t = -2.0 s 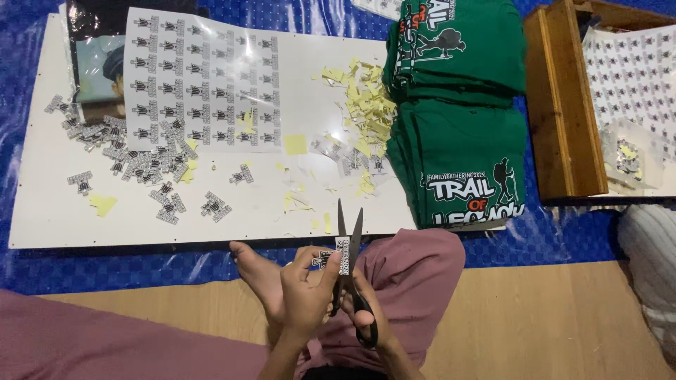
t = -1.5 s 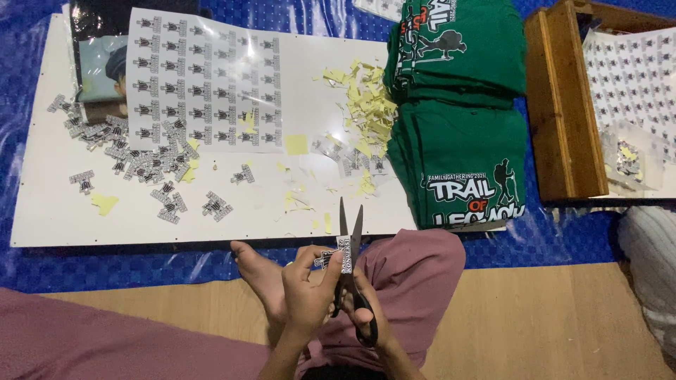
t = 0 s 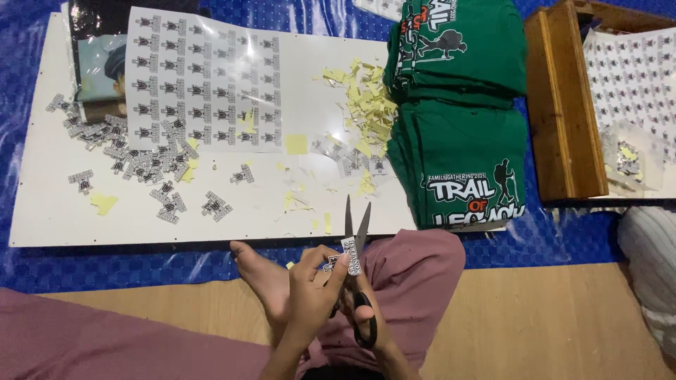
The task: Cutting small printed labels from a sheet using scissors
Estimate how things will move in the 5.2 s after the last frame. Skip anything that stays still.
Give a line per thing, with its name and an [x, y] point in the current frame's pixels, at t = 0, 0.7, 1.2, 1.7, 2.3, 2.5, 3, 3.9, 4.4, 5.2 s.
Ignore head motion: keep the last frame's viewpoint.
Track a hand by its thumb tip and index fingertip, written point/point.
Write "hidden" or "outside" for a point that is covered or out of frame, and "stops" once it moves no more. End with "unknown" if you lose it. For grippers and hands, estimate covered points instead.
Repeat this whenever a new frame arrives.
black-handled scissors: [353, 272] [345, 277] [348, 263] [388, 234] [340, 264] [341, 262] [344, 262] [347, 263] stops
small printed label: [344, 259] [322, 246] [314, 238] [352, 251] [315, 233] [319, 235] [324, 235] [331, 244] stops
left hand: [346, 256]/[342, 267] [317, 244]/[311, 251] [309, 241]/[302, 238] [351, 260]/[346, 258] [313, 239]/[314, 247] [318, 241]/[318, 244] [324, 243]/[324, 244] [335, 246]/[326, 257] stops
right hand: [368, 311]/[340, 249] [359, 316]/[330, 289] [342, 280]/[335, 267] [358, 253]/[370, 239] [335, 303]/[322, 269] [337, 301]/[323, 268] [341, 300]/[327, 256] [343, 301]/[338, 247] [352, 302]/[342, 245] [355, 306]/[337, 249]

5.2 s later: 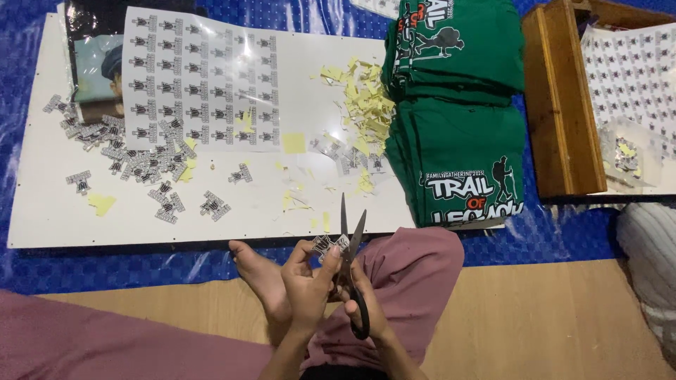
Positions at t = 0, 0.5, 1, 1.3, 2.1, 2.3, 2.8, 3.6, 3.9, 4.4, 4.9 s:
black-handled scissors: [348, 265] [345, 270] [345, 272] [346, 273] [343, 276] [343, 276] [345, 275] [347, 275] [348, 274] [348, 275] [344, 278]
left hand: [334, 250]/[326, 261] [329, 250]/[320, 252] [330, 252]/[320, 250] [330, 252]/[321, 252] [326, 251]/[318, 248] [326, 250]/[319, 246] [330, 251]/[324, 249] [336, 256]/[325, 263] [338, 257]/[326, 266] [336, 256]/[327, 266] [327, 254]/[320, 259]
right hand: [352, 305]/[335, 248] [354, 315]/[327, 275] [358, 316]/[327, 274] [358, 317]/[330, 265] [359, 318]/[331, 288] [359, 318]/[331, 289] [360, 316]/[330, 283] [365, 316]/[333, 263] [365, 317]/[332, 260] [361, 314]/[329, 273] [365, 323]/[324, 274]

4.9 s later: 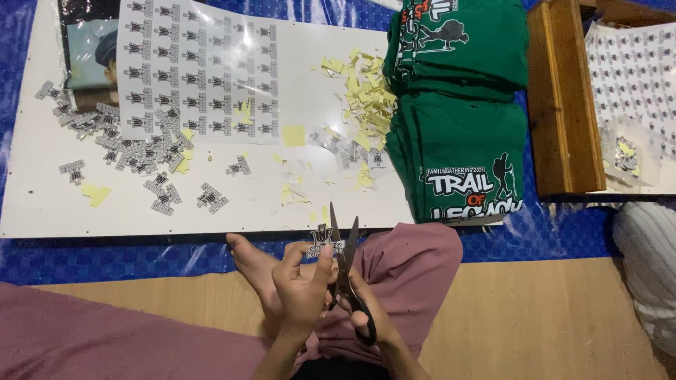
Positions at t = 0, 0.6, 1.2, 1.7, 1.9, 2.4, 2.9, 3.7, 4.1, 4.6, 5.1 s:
small printed label: [323, 243] [328, 245] [325, 244] [332, 242] [332, 242] [334, 239] [337, 237] [342, 235] [329, 242] [330, 250] [332, 257]
left hand: [326, 249]/[320, 253] [333, 250]/[324, 253] [326, 249]/[323, 253] [338, 251]/[331, 258] [339, 251]/[332, 254] [335, 251]/[330, 259] [335, 251]/[331, 260] [331, 249]/[329, 258] [336, 251]/[324, 256] [337, 254]/[325, 269] [341, 257]/[337, 271]
right hand: [365, 319]/[323, 268] [365, 316]/[330, 260] [358, 316]/[323, 270] [364, 313]/[332, 259] [365, 312]/[330, 262] [366, 314]/[330, 263] [365, 315]/[335, 286] [359, 318]/[330, 291] [360, 314]/[329, 281] [365, 317]/[335, 261] [360, 317]/[337, 260]

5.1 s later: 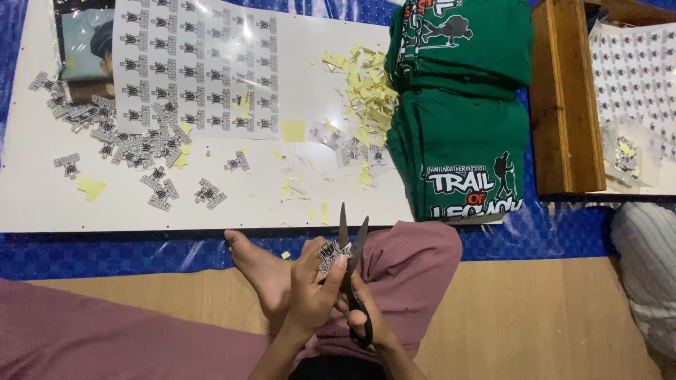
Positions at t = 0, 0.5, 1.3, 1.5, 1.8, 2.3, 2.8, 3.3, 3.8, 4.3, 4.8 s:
small printed label: [333, 255] [334, 257] [327, 256] [326, 256] [326, 257] [323, 256] [325, 255] [327, 255] [330, 253] [326, 246] [324, 242]
left hand: [342, 256]/[337, 270] [342, 258]/[341, 267] [334, 258]/[335, 265] [334, 259]/[332, 271] [335, 258]/[335, 271] [331, 259]/[328, 278] [335, 257]/[335, 270] [337, 257]/[335, 265] [337, 256]/[334, 269] [330, 252]/[324, 259] [323, 249]/[326, 261]
right hand: [360, 316]/[336, 258] [358, 319]/[337, 257] [366, 325]/[332, 262] [361, 322]/[328, 263] [357, 318]/[329, 261] [360, 319]/[326, 265] [361, 316]/[329, 260] [361, 317]/[326, 259] [363, 314]/[331, 256] [360, 313]/[324, 270] [361, 320]/[327, 288]

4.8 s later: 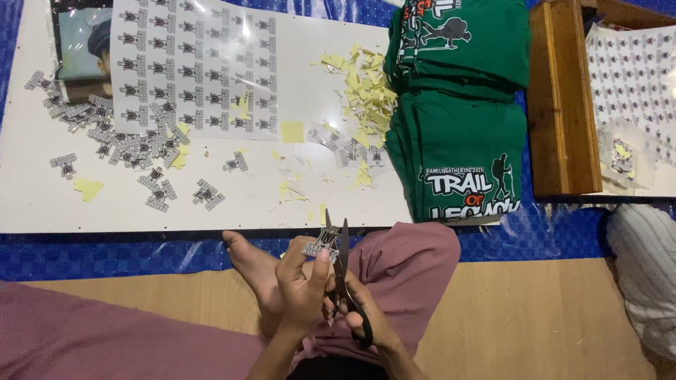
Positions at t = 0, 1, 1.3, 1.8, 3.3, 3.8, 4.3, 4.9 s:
black-handled scissors: [340, 277] [344, 278] [345, 277] [344, 278] [344, 277] [345, 275] [349, 272] [359, 239]
small printed label: [323, 244] [336, 239] [336, 240] [338, 240] [336, 240] [335, 239] [336, 247] [245, 188]
left hand: [322, 251]/[325, 263] [333, 251]/[327, 266] [332, 250]/[327, 264] [332, 252]/[326, 264] [330, 253]/[325, 263] [334, 252]/[324, 266] [341, 254]/[334, 265] [246, 197]/[269, 181]
right hand: [360, 322]/[326, 289] [370, 321]/[327, 267] [372, 320]/[331, 257] [370, 319]/[329, 262] [371, 320]/[328, 262] [361, 315]/[330, 259] [353, 319]/[334, 254] [355, 256]/[344, 242]

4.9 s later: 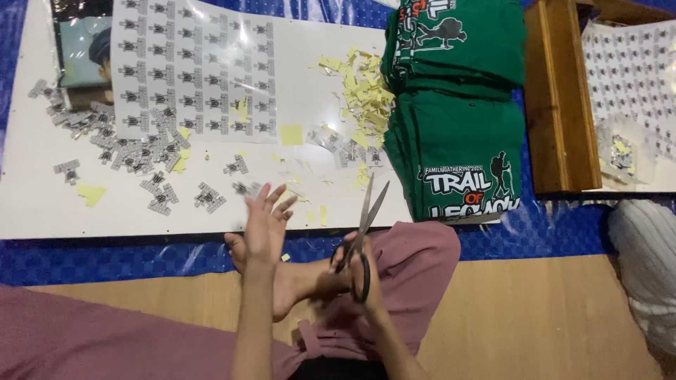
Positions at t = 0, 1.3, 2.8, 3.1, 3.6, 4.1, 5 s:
black-handled scissors: [359, 237] [406, 198] [211, 172] [217, 162] [218, 160] [220, 162] [213, 95]
left hand: [247, 199]/[270, 183] [376, 212]/[370, 189] [212, 202]/[228, 174] [217, 189]/[235, 166] [210, 185]/[237, 161] [216, 183]/[236, 164] [214, 115]/[199, 107]
right hand: [355, 254]/[344, 241] [385, 196]/[401, 182] [345, 157]/[352, 133] [332, 204]/[321, 175] [263, 158]/[264, 122] [274, 145]/[281, 114] [351, 162]/[352, 153]

